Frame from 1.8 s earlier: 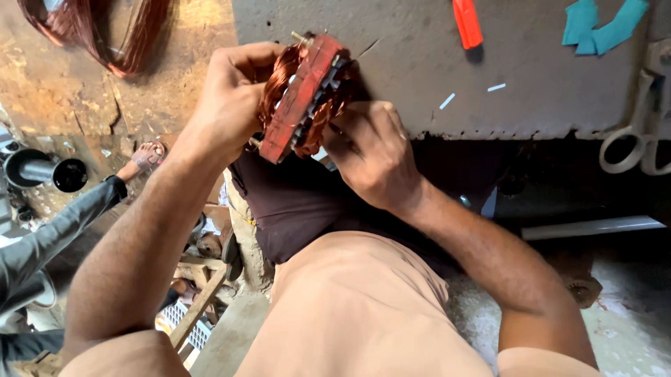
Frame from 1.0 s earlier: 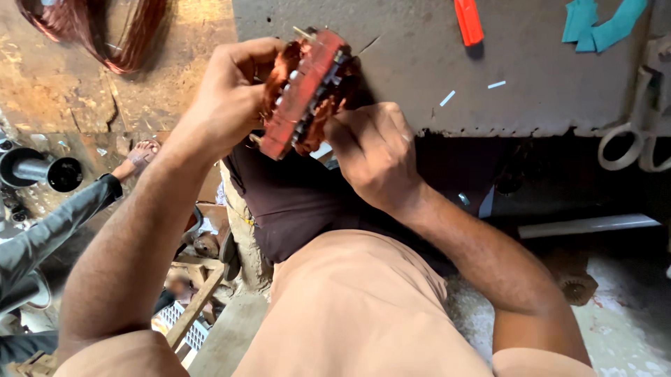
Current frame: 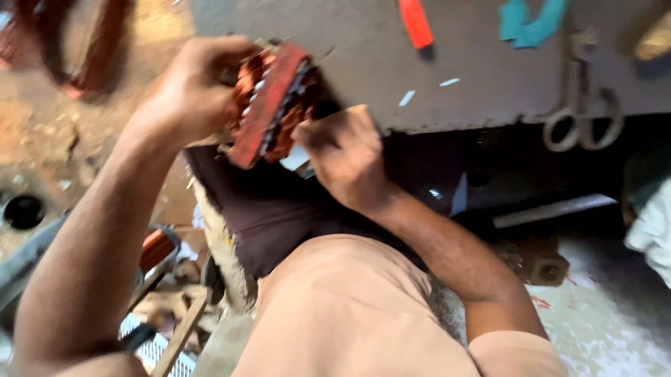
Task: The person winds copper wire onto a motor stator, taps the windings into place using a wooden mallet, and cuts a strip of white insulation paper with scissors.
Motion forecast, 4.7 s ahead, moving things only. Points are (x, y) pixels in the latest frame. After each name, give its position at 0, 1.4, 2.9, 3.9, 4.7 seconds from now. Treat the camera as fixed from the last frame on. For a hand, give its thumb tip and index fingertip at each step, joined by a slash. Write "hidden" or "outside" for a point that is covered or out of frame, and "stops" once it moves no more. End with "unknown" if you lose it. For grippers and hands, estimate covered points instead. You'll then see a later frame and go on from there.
red motor stator with copper windings: (270, 104) (286, 96) (292, 93) (289, 96) (297, 105)
small teal insulation paper piece: (537, 30) (385, 169) hidden hidden hidden
left hand: (263, 98)/(279, 60) (378, 173)/(380, 150) (261, 60)/(260, 50) (297, 83)/(292, 65) (290, 86)/(303, 56)
right hand: (301, 136)/(296, 131) (398, 176)/(402, 163) (328, 113)/(337, 110) (328, 130)/(330, 121) (337, 145)/(320, 129)

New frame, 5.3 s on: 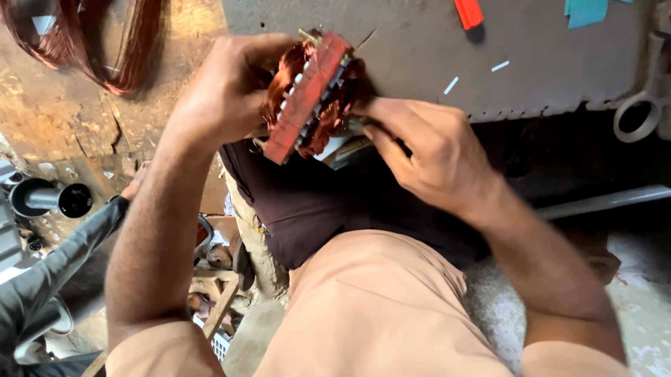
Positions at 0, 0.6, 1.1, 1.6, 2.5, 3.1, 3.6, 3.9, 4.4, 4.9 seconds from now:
right hand: (372, 130)/(370, 113) (347, 118)/(357, 118) (345, 122)/(351, 116) (340, 123)/(353, 120) (342, 121)/(364, 121) (347, 116)/(355, 115) (341, 125)/(363, 125) (349, 114)/(353, 112) (340, 119)/(356, 113) (346, 111)/(360, 115)

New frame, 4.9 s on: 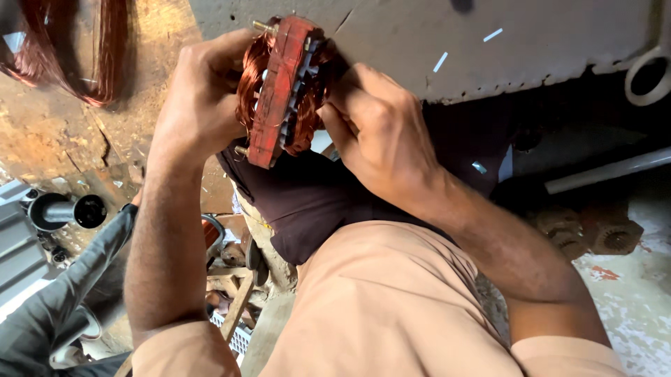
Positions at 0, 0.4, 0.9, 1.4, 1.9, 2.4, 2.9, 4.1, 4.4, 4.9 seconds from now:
red motor stator with copper windings: (283, 91) (282, 96) (285, 105) (278, 93) (280, 92) (284, 94) (284, 97) (279, 95) stops
small teal insulation paper piece: hidden hidden hidden (375, 75) (387, 32) (387, 32) (387, 32) (387, 32) (387, 32) (327, 108)
right hand: (326, 107)/(341, 110) (320, 116)/(342, 118) (326, 141)/(328, 134) (383, 82)/(385, 74) (318, 106)/(337, 89) (321, 114)/(329, 96) (321, 114)/(336, 111) (328, 133)/(339, 126) (391, 75)/(378, 56) (347, 111)/(351, 99)

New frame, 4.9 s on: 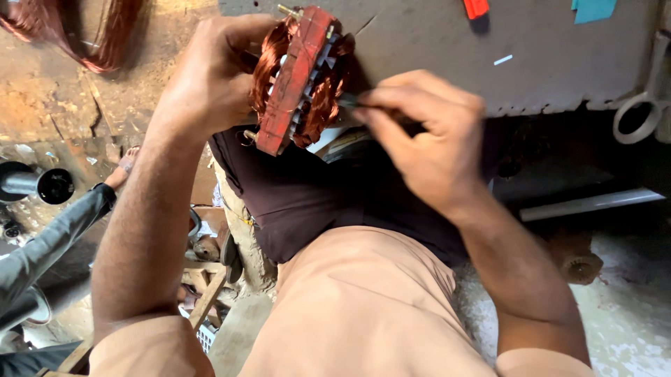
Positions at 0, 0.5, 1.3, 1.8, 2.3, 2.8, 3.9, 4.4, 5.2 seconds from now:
left hand: (306, 77)/(306, 47) (305, 75)/(306, 47) (306, 76)/(306, 49) (308, 79)/(308, 42) (297, 78)/(306, 47) (295, 70)/(302, 46) (294, 74)/(300, 58) (294, 76)/(302, 64) (309, 73)/(311, 26)
right hand: (366, 108)/(372, 96) (339, 103)/(349, 100) (341, 105)/(355, 104) (336, 103)/(351, 100) (344, 100)/(356, 99) (335, 100)/(353, 100) (336, 99)/(354, 102) (335, 101)/(354, 107) (333, 134)/(332, 114)

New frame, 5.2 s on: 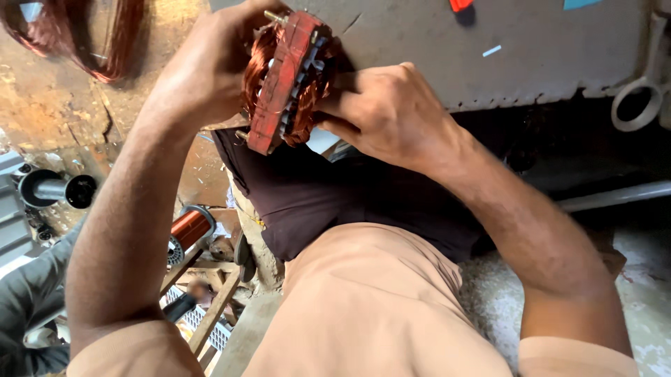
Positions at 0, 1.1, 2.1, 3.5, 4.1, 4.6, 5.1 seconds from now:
red-handled screwdriver: (460, 5) (460, 5) outside (378, 115) (333, 105) (330, 127) (334, 167)
left hand: (297, 69)/(297, 23) (296, 69)/(300, 51) (289, 68)/(295, 49) (290, 69)/(298, 41) (287, 64)/(296, 40) (309, 66)/(304, 30) (281, 78)/(300, 37)
right hand: (323, 128)/(321, 108) (335, 116)/(326, 102) outside (360, 113)/(363, 105) (320, 98)/(344, 102) (324, 123)/(352, 117) (328, 117)/(319, 106)

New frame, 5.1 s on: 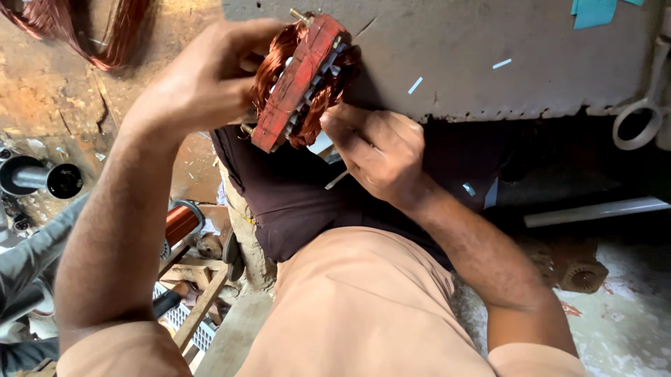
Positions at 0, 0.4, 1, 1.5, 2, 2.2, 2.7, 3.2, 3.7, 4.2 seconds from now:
red motor stator with copper windings: (300, 83) (299, 89) (300, 85) (296, 84) (310, 90) (312, 66) (295, 68) (300, 75) (279, 109) (270, 81)
red-handled screwdriver: (338, 179) (324, 163) (328, 158) (322, 156) (468, 116) (458, 18) outside stops
left hand: (288, 85)/(310, 44) (303, 83)/(309, 56) (297, 76)/(304, 60) (288, 78)/(302, 58) (303, 29)/(273, 19) (360, 62)/(307, 33) (318, 81)/(290, 46) (315, 97)/(296, 66) (293, 140)/(304, 42) (270, 102)/(279, 56)
right hand: (333, 127)/(326, 117) (337, 133)/(325, 121) (336, 133)/(327, 118) (337, 130)/(326, 121) (410, 72)/(418, 72) (434, 15)/outside (292, 129)/(289, 110) (299, 127)/(277, 122) (331, 150)/(332, 88) (293, 138)/(273, 129)

